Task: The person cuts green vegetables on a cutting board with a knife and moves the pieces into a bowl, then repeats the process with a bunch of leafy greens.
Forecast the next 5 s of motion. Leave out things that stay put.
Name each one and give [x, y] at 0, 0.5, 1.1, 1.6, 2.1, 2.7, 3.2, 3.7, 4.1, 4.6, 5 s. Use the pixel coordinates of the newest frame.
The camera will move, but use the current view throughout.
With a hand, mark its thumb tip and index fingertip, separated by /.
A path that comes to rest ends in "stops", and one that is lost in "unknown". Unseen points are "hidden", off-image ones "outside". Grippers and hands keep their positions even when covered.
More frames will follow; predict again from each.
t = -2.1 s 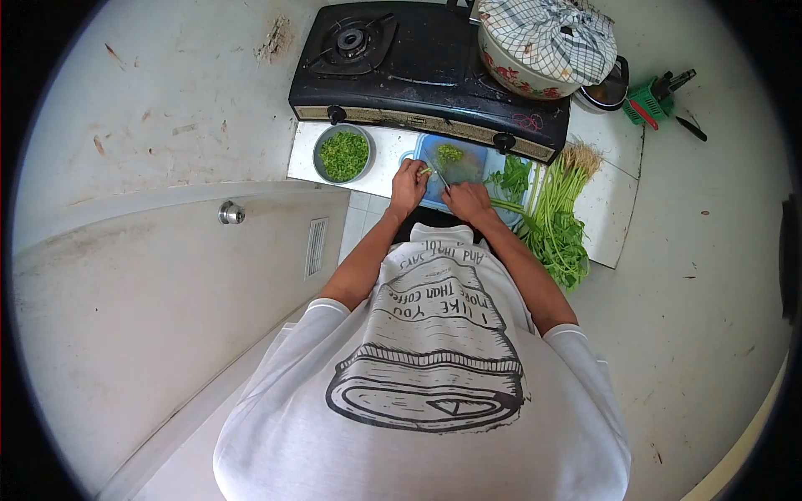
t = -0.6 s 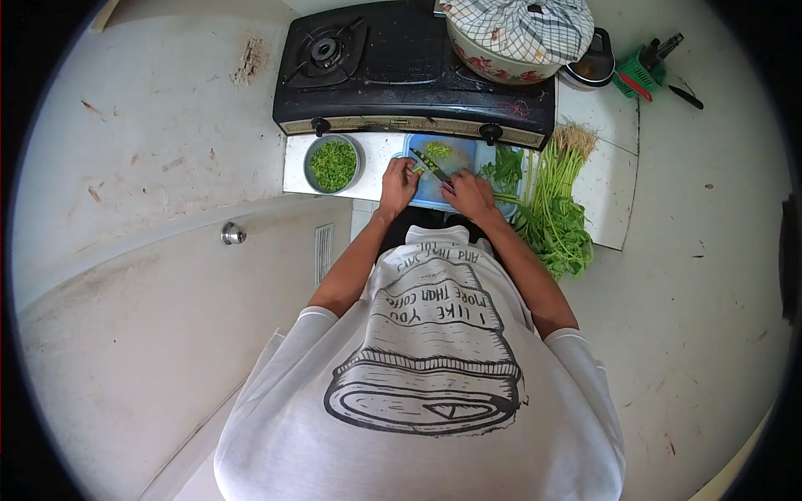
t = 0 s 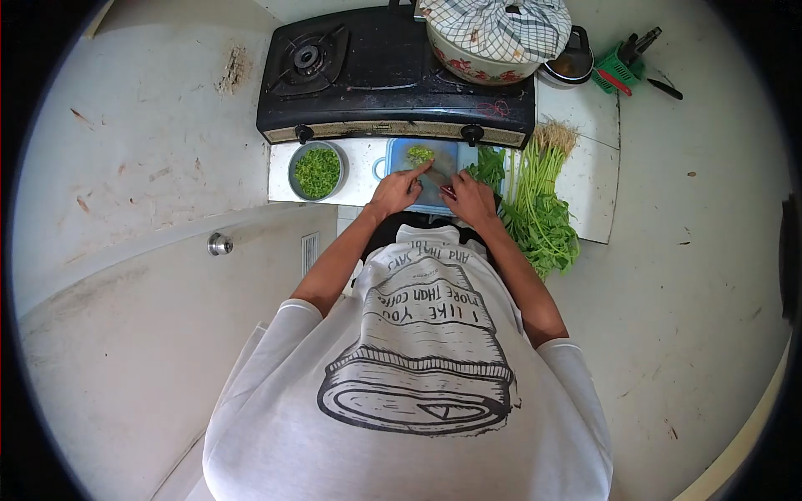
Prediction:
kitchen knife: [439, 178] [444, 179] [443, 176] [435, 180] [420, 180] [418, 179] [415, 180] stops
left hand: [418, 186]/[432, 159] [412, 180]/[425, 150] [410, 177]/[422, 149] [393, 176]/[391, 157] [398, 180]/[397, 170] stops
right hand: [445, 196]/[456, 183] [455, 200]/[467, 189] [454, 199]/[467, 188] [446, 196]/[458, 191] [429, 196]/[440, 194] [424, 193]/[435, 190] [422, 193]/[433, 190] [418, 188]/[427, 188] [418, 188]/[425, 187] [421, 191]/[428, 190] [416, 187]/[422, 186]

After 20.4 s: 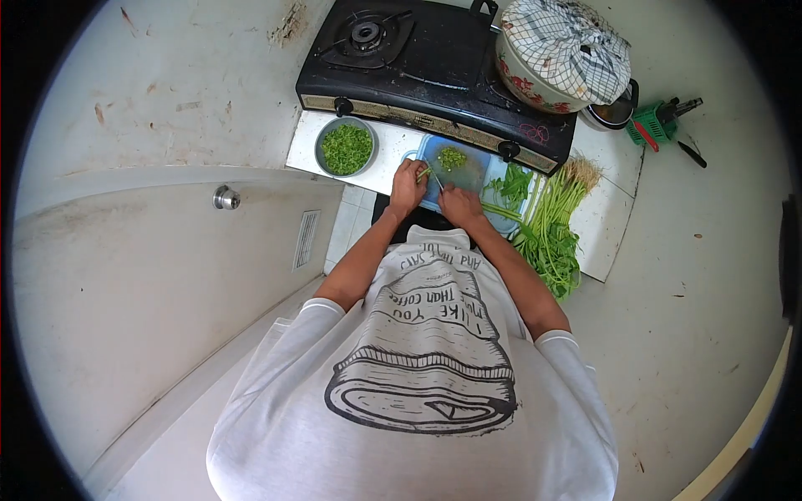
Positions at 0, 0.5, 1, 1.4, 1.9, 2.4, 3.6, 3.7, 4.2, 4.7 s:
right hand: [440, 194]/[450, 195] [443, 198]/[453, 199] [442, 197]/[450, 200] [442, 200]/[449, 205] [442, 200]/[448, 205] [442, 207]/[449, 212] [429, 191]/[441, 198] stops

